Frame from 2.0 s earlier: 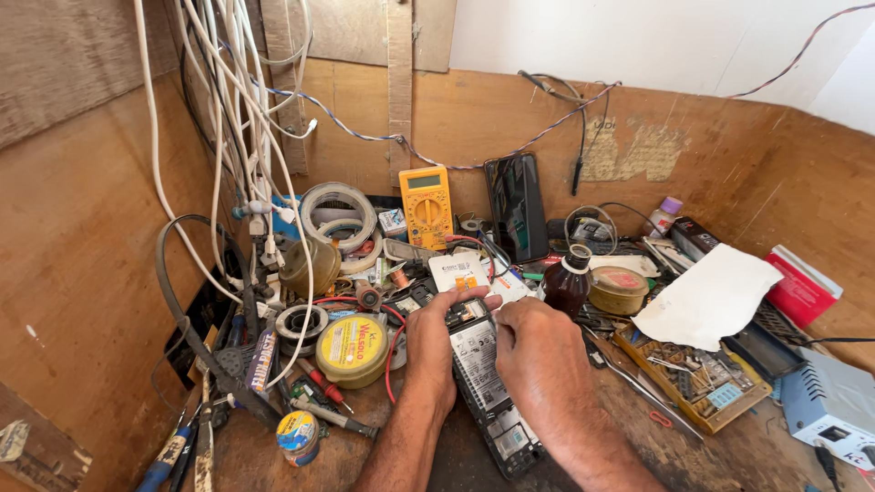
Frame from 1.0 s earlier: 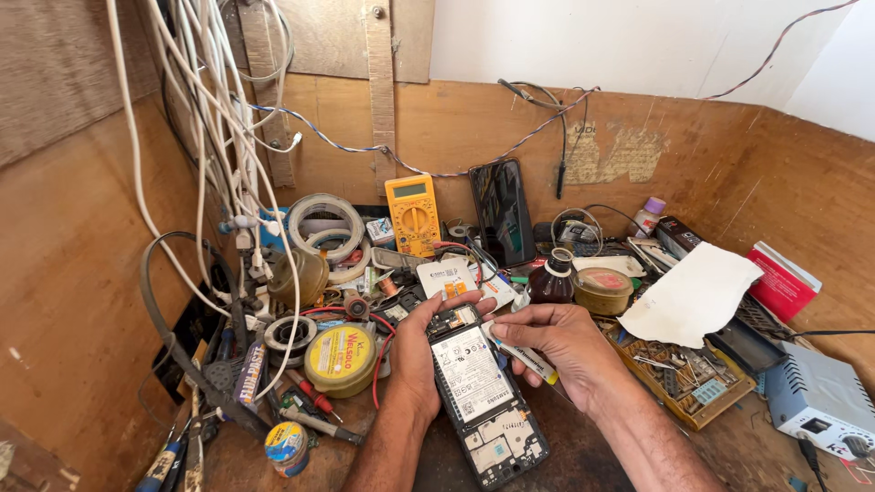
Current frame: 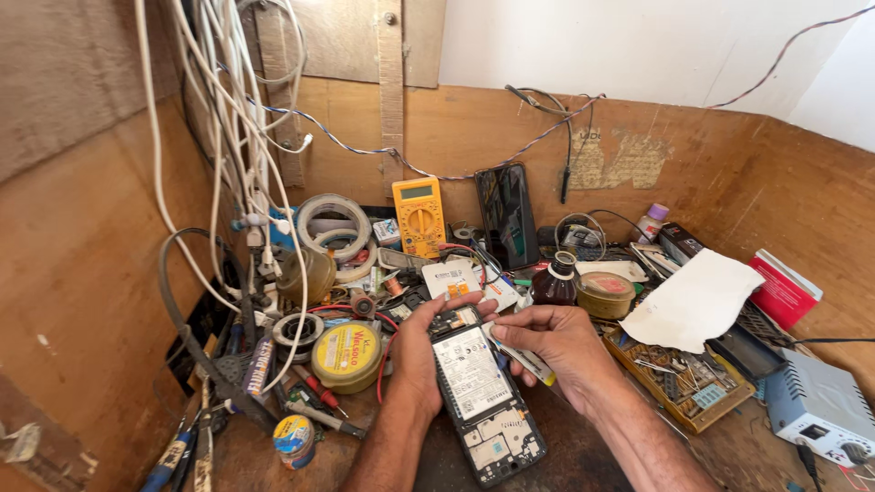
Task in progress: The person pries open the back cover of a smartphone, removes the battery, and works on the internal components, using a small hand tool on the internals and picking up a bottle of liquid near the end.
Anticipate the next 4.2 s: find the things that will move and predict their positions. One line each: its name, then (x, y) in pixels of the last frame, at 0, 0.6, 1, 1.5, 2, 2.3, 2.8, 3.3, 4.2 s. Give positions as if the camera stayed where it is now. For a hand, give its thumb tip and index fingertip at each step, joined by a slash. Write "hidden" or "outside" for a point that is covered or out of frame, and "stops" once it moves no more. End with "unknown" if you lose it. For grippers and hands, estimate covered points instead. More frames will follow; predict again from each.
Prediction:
flat metal pry tool with white and yellow label: (521, 355) (497, 345) (510, 353) (526, 363) (523, 364) (498, 347) (503, 360) (533, 379) (520, 380)
right hand: (498, 330)/(495, 329) (501, 336)/(499, 329) (498, 333)/(495, 329) (501, 340)/(497, 338) (499, 339)/(495, 338) (496, 344)/(502, 344) (505, 356)/(504, 344) (506, 353)/(503, 353) (501, 353)/(498, 348)

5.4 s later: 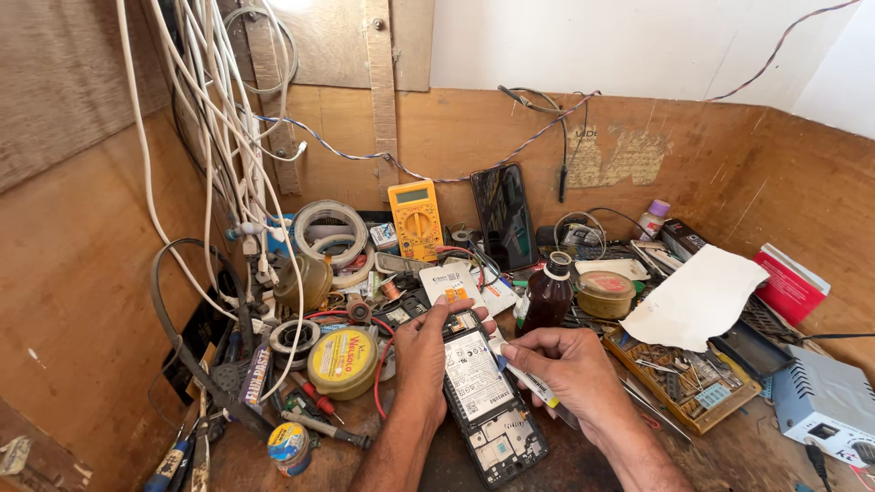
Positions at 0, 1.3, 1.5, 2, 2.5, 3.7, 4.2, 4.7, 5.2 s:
opened black smartphone: (488, 395) (487, 395) (487, 394) (485, 393) (486, 395) (487, 383) (487, 374) stops
dark brown bottle: (548, 294) (548, 294) (548, 294) (548, 294) (548, 294) (548, 294) (548, 293) (505, 300) (493, 301)
left hand: (443, 297)/(470, 302) (442, 299)/(469, 302) (443, 300)/(469, 303) (443, 302)/(467, 303) (438, 301)/(467, 306) (424, 287)/(453, 299) (407, 287)/(445, 299) (403, 287)/(442, 302) (394, 285)/(443, 300)
right hand: (506, 350)/(503, 356) (510, 349)/(507, 355) (510, 351)/(507, 356) (509, 348)/(507, 356) (508, 349)/(507, 359) (553, 320)/(596, 287) (527, 321)/(543, 263) (530, 316)/(496, 271) (523, 295)/(482, 271)

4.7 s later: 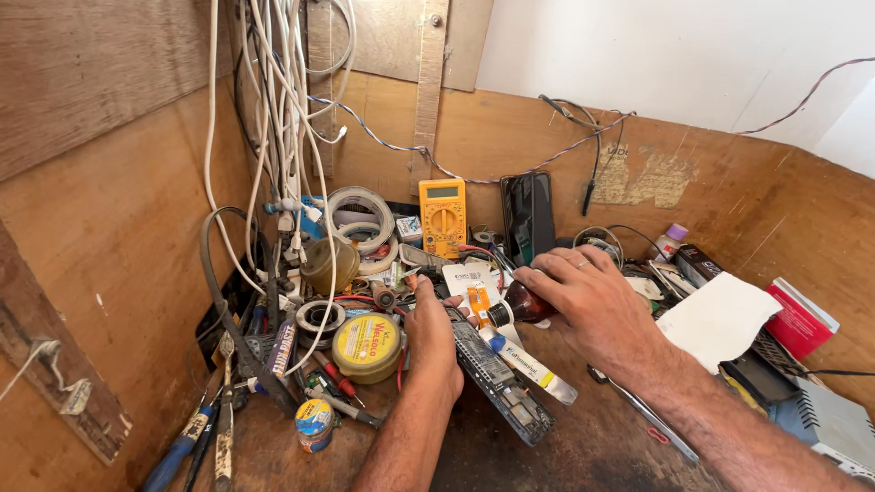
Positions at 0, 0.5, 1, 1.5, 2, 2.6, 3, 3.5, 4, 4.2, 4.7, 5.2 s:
opened black smartphone: (495, 374) (495, 372) (493, 378) (487, 375) (481, 377) stops
flat metal pry tool with white and yellow label: (535, 370) (534, 366) (533, 369) (529, 370) (525, 375) (526, 432) (535, 406) (546, 377) (547, 385) (545, 386) (540, 390) (536, 384)
dark brown bottle: (529, 302) (517, 302) (517, 302) (517, 294) (573, 294) (566, 318) stops
left hand: (420, 280)/(457, 299) (411, 277)/(457, 297) (414, 277)/(458, 297) (410, 278)/(456, 297) (407, 279)/(458, 297) (417, 280)/(471, 292) (418, 272)/(472, 286) (418, 265)/(470, 278) (424, 269)/(469, 280) (424, 272)/(468, 282) (424, 275)/(468, 284) (420, 279)/(465, 289)
right hand: (547, 322)/(519, 273) (543, 301)/(506, 272) (544, 300)/(508, 272) (537, 317)/(510, 266) (547, 306)/(571, 283) (530, 343)/(569, 315) (519, 410)/(542, 394) (544, 394)/(552, 385) (533, 370)/(545, 376) (527, 374)/(532, 359) (519, 383)/(518, 356) (516, 378)/(517, 364)

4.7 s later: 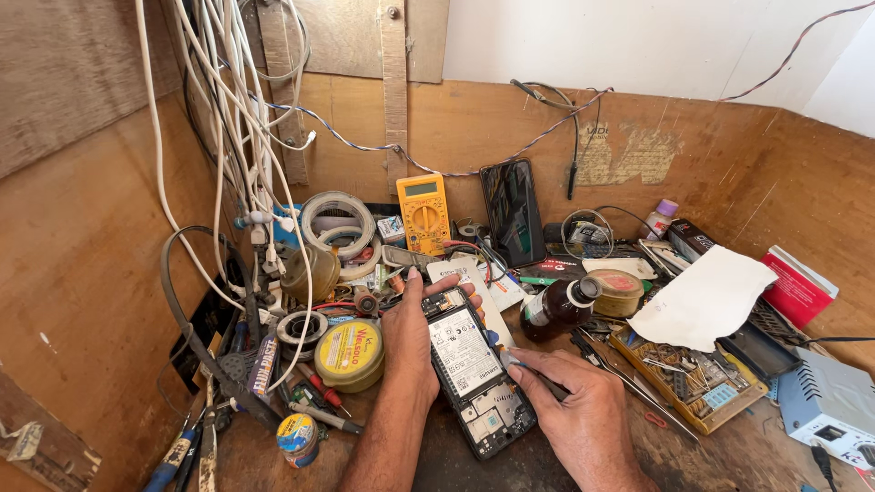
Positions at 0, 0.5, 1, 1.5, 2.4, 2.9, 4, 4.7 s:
right hand: (514, 373)/(512, 346) (512, 368)/(512, 354) (517, 369)/(509, 363) (521, 369)/(510, 362) (514, 369)/(517, 355) (521, 366)/(519, 368) stops

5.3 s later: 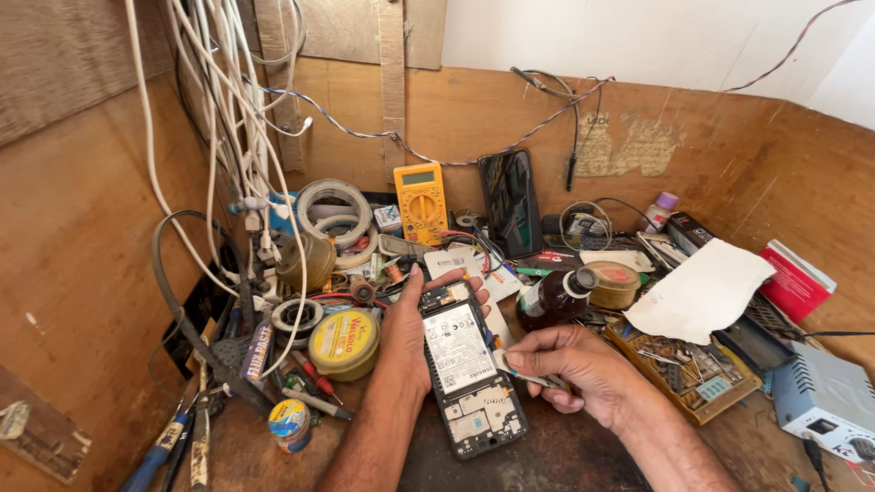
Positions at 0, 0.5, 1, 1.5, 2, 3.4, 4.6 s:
flat metal pry tool with white and yellow label: (533, 376) (536, 378) (529, 376) (536, 372) (533, 376) (532, 378) (507, 358)

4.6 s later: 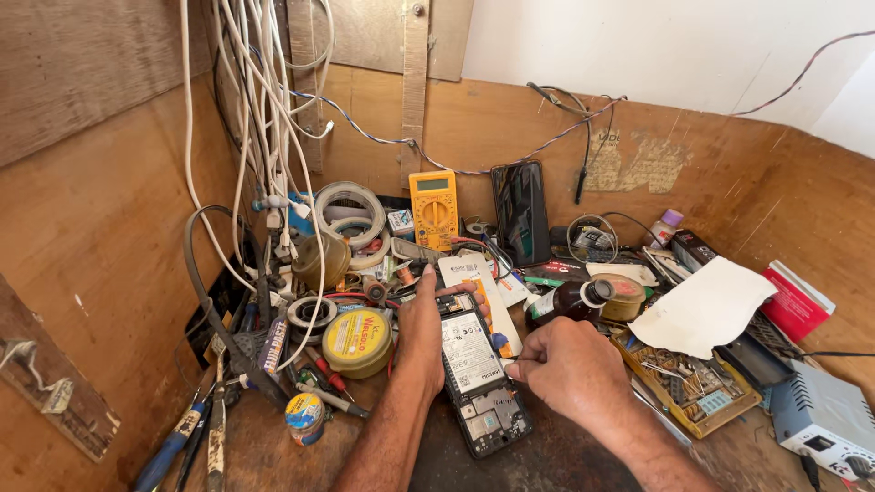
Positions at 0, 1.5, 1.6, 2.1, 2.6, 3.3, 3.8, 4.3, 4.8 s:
opened black smartphone: (479, 372) (476, 364) (478, 362) (481, 356) (488, 348) stops
flat metal pry tool with white and yellow label: (513, 365) (543, 357) (545, 355) (547, 345) (554, 329) stops
dark brown bottle: (567, 303) (564, 310) (564, 308) (575, 279) (571, 296) (550, 297) (546, 297) stops
left hand: (426, 269)/(473, 288) (421, 277)/(462, 283) (422, 275)/(461, 283) (417, 275)/(457, 282) (412, 274)/(452, 281) (406, 273)/(448, 280) stops
right hand: (511, 372)/(530, 379) (568, 334)/(599, 286) (562, 330)/(582, 289) (555, 309)/(567, 269) (598, 326)/(554, 265) (582, 306)/(534, 266) (575, 310)/(531, 266) (571, 316)/(529, 263) (571, 313)/(527, 260)

